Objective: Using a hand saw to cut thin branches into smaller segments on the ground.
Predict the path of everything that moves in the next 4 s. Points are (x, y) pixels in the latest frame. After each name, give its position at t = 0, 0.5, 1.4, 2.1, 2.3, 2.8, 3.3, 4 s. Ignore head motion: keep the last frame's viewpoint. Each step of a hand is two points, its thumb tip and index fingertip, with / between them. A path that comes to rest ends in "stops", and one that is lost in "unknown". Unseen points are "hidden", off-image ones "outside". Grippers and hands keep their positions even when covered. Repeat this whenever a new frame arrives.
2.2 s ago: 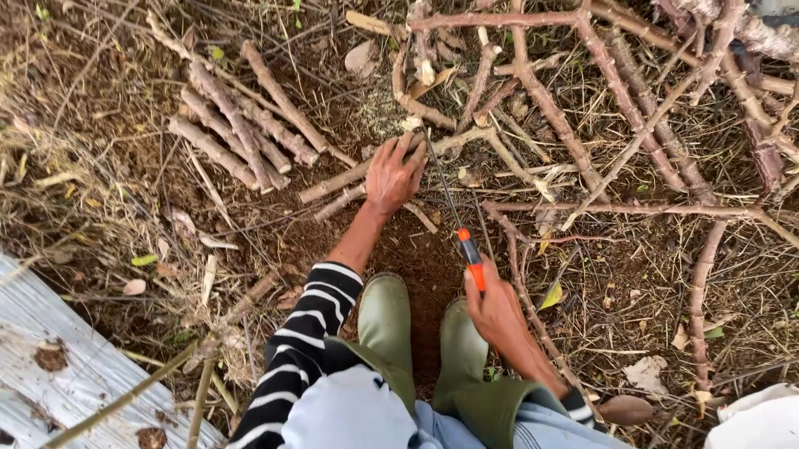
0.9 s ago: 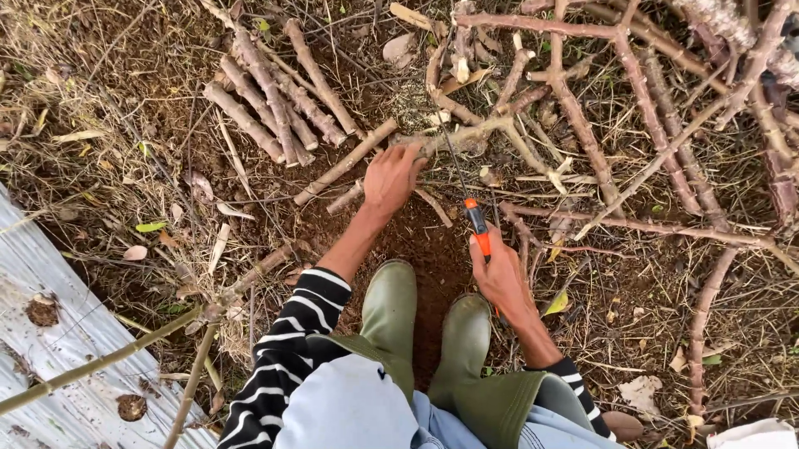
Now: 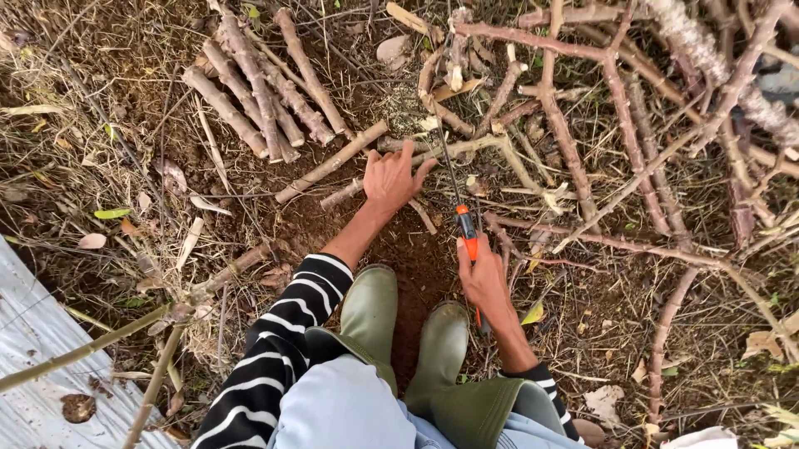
hand saw with orange and black handle: (462, 210) (466, 228) (469, 232) (469, 241) (453, 189) (457, 193) (468, 239) (453, 188)
right hand: (460, 247)/(463, 245) (462, 262)/(462, 272) (464, 264)/(470, 270) (465, 274)/(469, 276) (453, 216)/(457, 220) (453, 225)/(462, 230) (465, 277)/(475, 272) (453, 221)/(461, 220)

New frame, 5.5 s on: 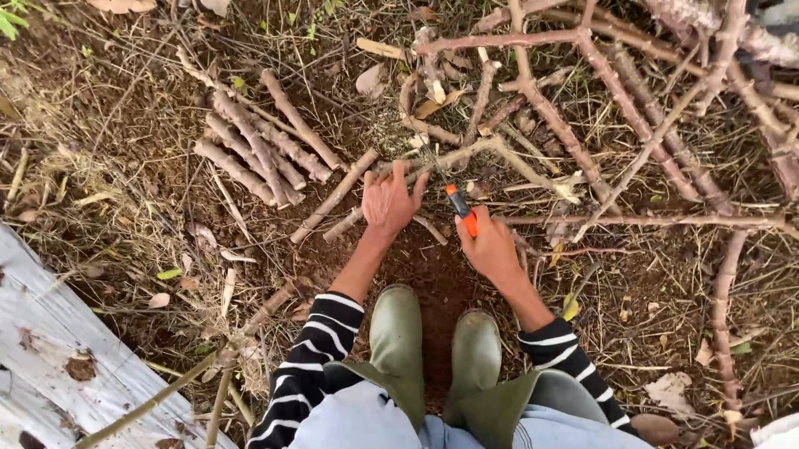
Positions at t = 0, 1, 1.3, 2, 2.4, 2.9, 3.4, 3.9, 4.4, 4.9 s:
hand saw with orange and black handle: (452, 191) (436, 188) (434, 186) (433, 182) (447, 202) (435, 187) (453, 193) (452, 202) (456, 205) (459, 203)
pale forked branch: (443, 160) (428, 164) (428, 163) (430, 160) (432, 162) (434, 160) (428, 166) (440, 149) (438, 157) (435, 159)
left hand: (428, 176)/(410, 176) (414, 173)/(403, 184) (416, 169)/(403, 179) (424, 169)/(416, 158) (426, 170)/(417, 158) (421, 166)/(417, 160) (424, 177)/(417, 163) (431, 168)/(420, 160) (424, 177)/(415, 166) (421, 177)/(416, 167)
right hand: (460, 224)/(468, 221) (443, 221)/(451, 216) (439, 217)/(448, 211) (441, 214)/(448, 211) (454, 233)/(462, 232) (444, 218)/(451, 213) (458, 229)/(465, 227) (458, 239)/(466, 231) (463, 240)/(469, 239) (467, 235)/(475, 232)

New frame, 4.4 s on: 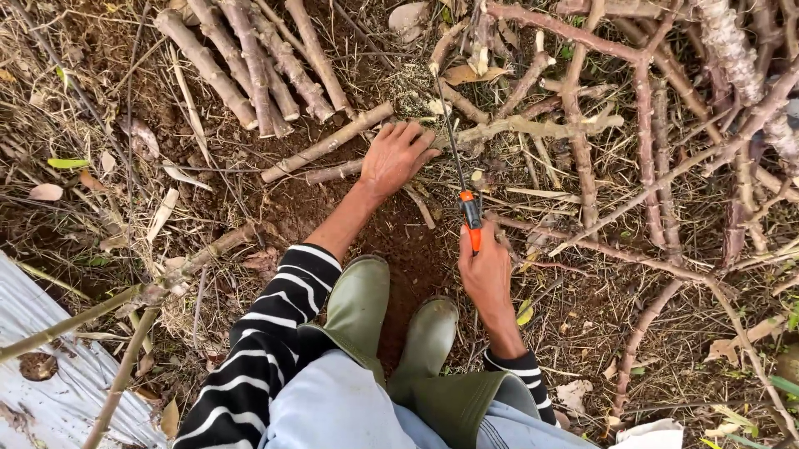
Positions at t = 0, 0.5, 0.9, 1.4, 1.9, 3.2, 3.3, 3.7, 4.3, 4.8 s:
hand saw with orange and black handle: (467, 196) (473, 196) (470, 222) (471, 226) (460, 203) (460, 200) (456, 187) (455, 176) (472, 241) (472, 237)
right hand: (466, 234)/(468, 233) (474, 232)/(477, 229) (472, 258)/(478, 252) (466, 260)/(474, 256) (457, 236)/(465, 233) (457, 233)/(465, 233) (456, 220)/(464, 220) (453, 209)/(461, 207) (463, 276)/(471, 273) (464, 270)/(472, 270)

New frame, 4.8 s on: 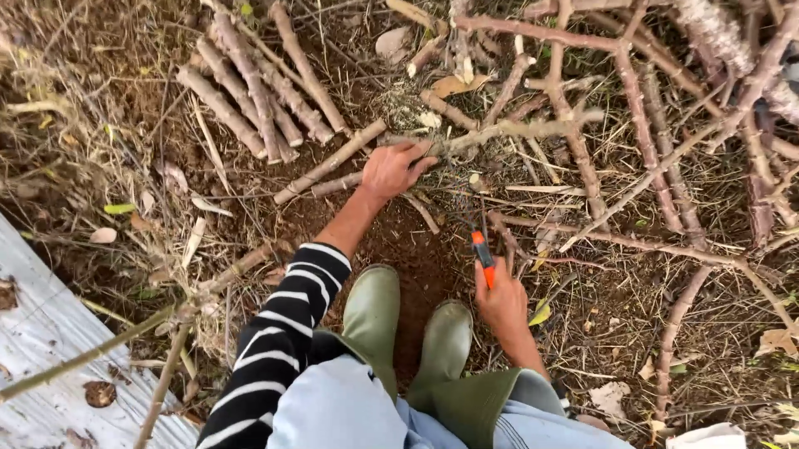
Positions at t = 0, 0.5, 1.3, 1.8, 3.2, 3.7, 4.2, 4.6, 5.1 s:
hand saw with orange and black handle: (478, 237) (469, 213) (477, 233) (470, 214) (447, 170) (446, 171) (445, 164) (442, 159) (459, 196)
pale forked branch: (454, 146) (453, 146) (453, 145) (446, 146) (439, 141) (445, 144) (443, 135) (439, 131) (437, 140)
left hand: (441, 160)/(433, 148) (438, 159)/(434, 148) (438, 160)/(429, 150) (430, 161)/(424, 145) (420, 149)/(406, 152) (420, 148)/(406, 163) (418, 139)/(410, 159) (410, 141)/(406, 161) (407, 145)/(406, 164)
right hand: (473, 270)/(483, 270) (464, 246)/(476, 244) (473, 267)/(483, 267) (466, 245)/(477, 248) (449, 207)/(456, 193) (452, 212)/(461, 203) (451, 205)/(460, 200) (448, 201)/(453, 196) (465, 235)/(472, 232)

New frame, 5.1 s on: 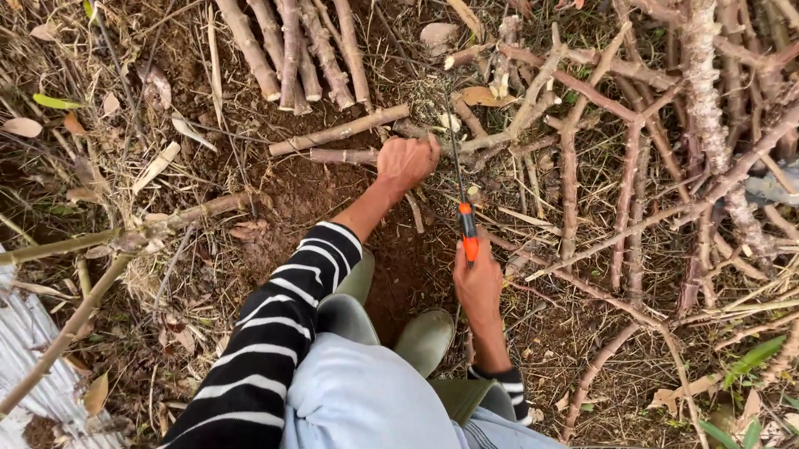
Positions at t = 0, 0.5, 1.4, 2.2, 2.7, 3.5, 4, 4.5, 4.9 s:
hand saw with orange and black handle: (464, 208) (459, 183) (457, 178) (456, 178) (459, 186) (464, 196) (468, 210) (471, 238) (467, 229)
pale forked branch: (458, 148) (461, 150) (463, 152) (462, 153) (460, 165) (457, 147) stops
left hand: (430, 143)/(419, 161) (430, 143)/(417, 168) (434, 145)/(419, 163) (431, 144)/(417, 165) (436, 150)/(419, 176) (450, 149)/(418, 161) stops
right hand: (460, 247)/(465, 246) (452, 221)/(459, 221) (451, 222)/(459, 220) (451, 222)/(462, 221) (452, 227)/(460, 227) (460, 239)/(468, 243) (460, 249)/(470, 247) (460, 276)/(470, 274) (455, 269)/(469, 265)

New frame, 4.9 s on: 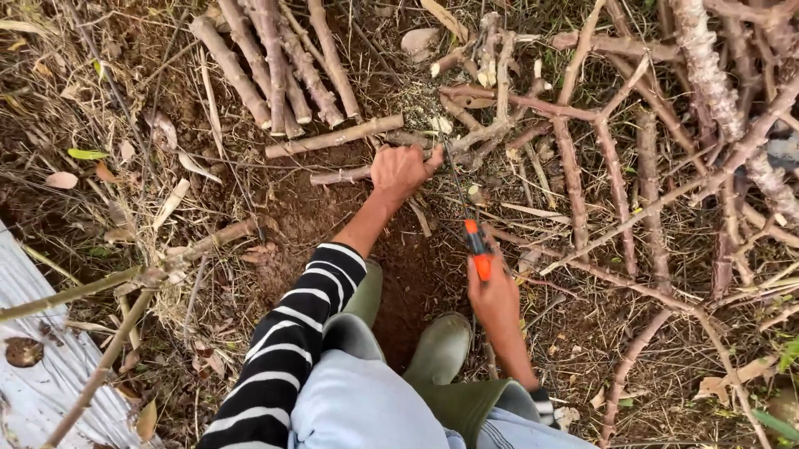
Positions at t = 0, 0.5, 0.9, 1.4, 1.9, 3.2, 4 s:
hand saw with orange and black handle: (471, 227) (475, 239) (473, 234) (453, 184) (468, 241) (463, 230) (458, 195)
right hand: (462, 269)/(477, 263) (471, 279)/(479, 279) (466, 275)/(478, 271) (453, 227)/(462, 225) (467, 283)/(479, 279) (462, 274)/(473, 272) (455, 236)/(465, 235)

